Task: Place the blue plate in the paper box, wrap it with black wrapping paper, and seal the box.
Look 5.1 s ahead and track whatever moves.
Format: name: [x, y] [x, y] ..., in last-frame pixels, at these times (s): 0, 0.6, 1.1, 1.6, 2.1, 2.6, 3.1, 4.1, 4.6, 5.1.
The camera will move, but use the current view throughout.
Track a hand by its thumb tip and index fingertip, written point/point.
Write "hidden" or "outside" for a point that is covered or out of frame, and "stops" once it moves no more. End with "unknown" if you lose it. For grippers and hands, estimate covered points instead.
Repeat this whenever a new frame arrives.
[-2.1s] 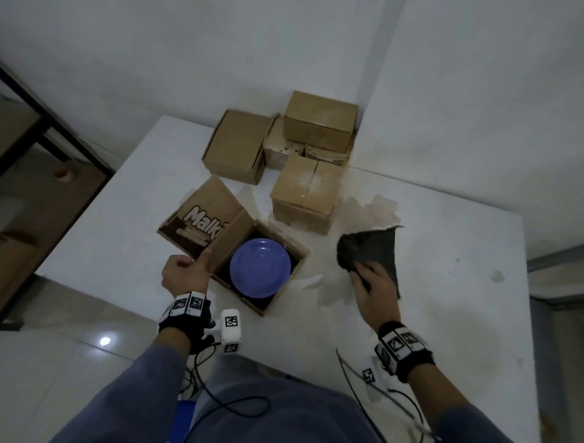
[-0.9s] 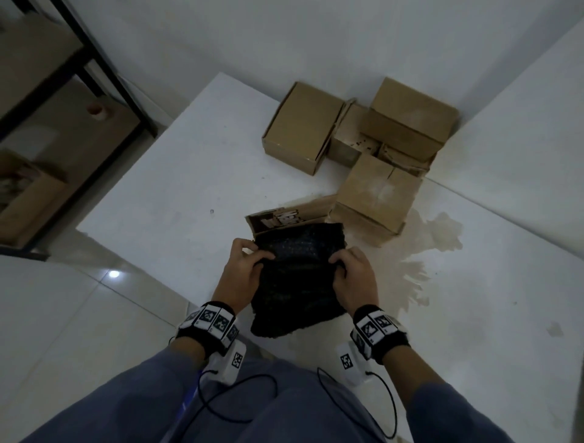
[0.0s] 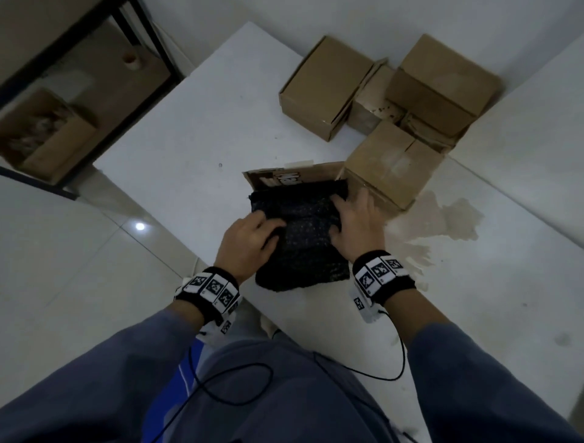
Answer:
left hand: [275, 237]/[281, 221] [280, 254]/[287, 202] [276, 246]/[291, 199] [281, 244]/[287, 199] [271, 244]/[289, 209] [275, 255]/[288, 208] [283, 251]/[290, 214] [274, 250]/[284, 207] [270, 245]/[287, 202] [290, 251]/[291, 203]
right hand: [337, 229]/[334, 199] [316, 245]/[310, 201] [321, 247]/[308, 197] [318, 241]/[309, 195] [324, 234]/[308, 199] [316, 253]/[296, 203] [315, 229]/[304, 205] [324, 239]/[308, 202] [320, 235]/[311, 206] [317, 241]/[308, 204]

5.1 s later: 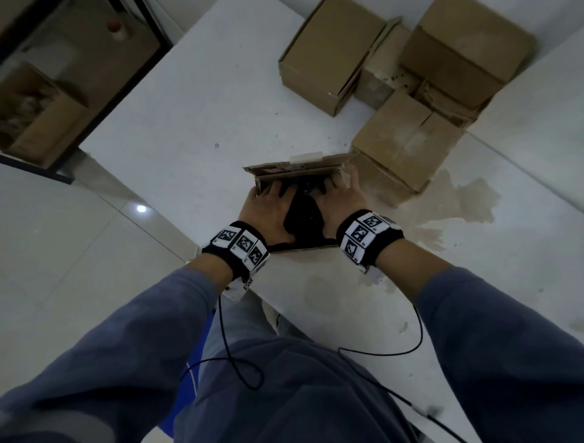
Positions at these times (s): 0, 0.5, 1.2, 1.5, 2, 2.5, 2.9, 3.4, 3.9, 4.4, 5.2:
cardboard box with printed inner lid and white label: [301, 205] [301, 205] [301, 205] [301, 205] [299, 205] [282, 188] [248, 163] [228, 141] [239, 146] [241, 145] [251, 149]
black wrapping sheet: [304, 212] [306, 212] [303, 210] [302, 213] [301, 213] [288, 183] [254, 165] hidden hidden hidden hidden
left hand: [294, 238]/[294, 186] [307, 239]/[302, 185] [297, 242]/[302, 194] [290, 245]/[301, 199] [291, 244]/[298, 197] [294, 210]/[285, 189] [210, 210]/[195, 177] [224, 201]/[230, 138] [225, 199]/[239, 137] [234, 195]/[245, 137] [253, 199]/[277, 129]
right hand: [322, 227]/[312, 186] [317, 228]/[313, 177] [327, 233]/[316, 178] [316, 245]/[316, 180] [315, 242]/[314, 177] [297, 230]/[308, 203] [275, 202]/[283, 173] [239, 127]/[278, 113] [284, 147]/[290, 143] [295, 163]/[302, 153] [293, 167]/[302, 170]

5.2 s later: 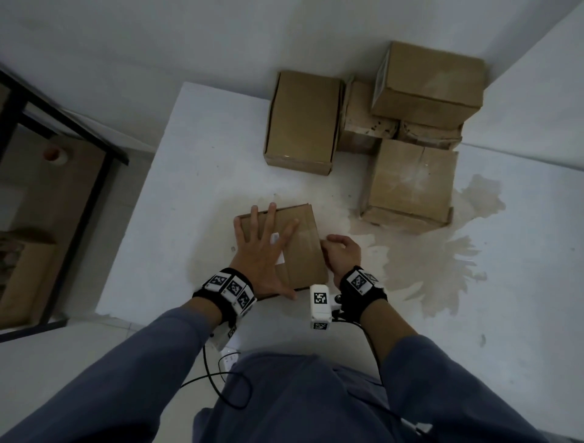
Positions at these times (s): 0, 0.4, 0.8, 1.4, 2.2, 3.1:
cardboard box with printed inner lid and white label: [283, 251] [283, 250] [283, 251] [284, 251] [287, 223] [306, 85]
left hand: [302, 295]/[293, 217] [302, 292]/[292, 216] [301, 293]/[292, 216] [294, 295]/[293, 220] [272, 250]/[252, 208] [277, 127]/[290, 98]
right hand: [318, 242]/[325, 239] [326, 240]/[314, 237] [304, 218]/[304, 234] [295, 226]/[310, 210] [307, 246]/[320, 213] [325, 131]/[325, 99]

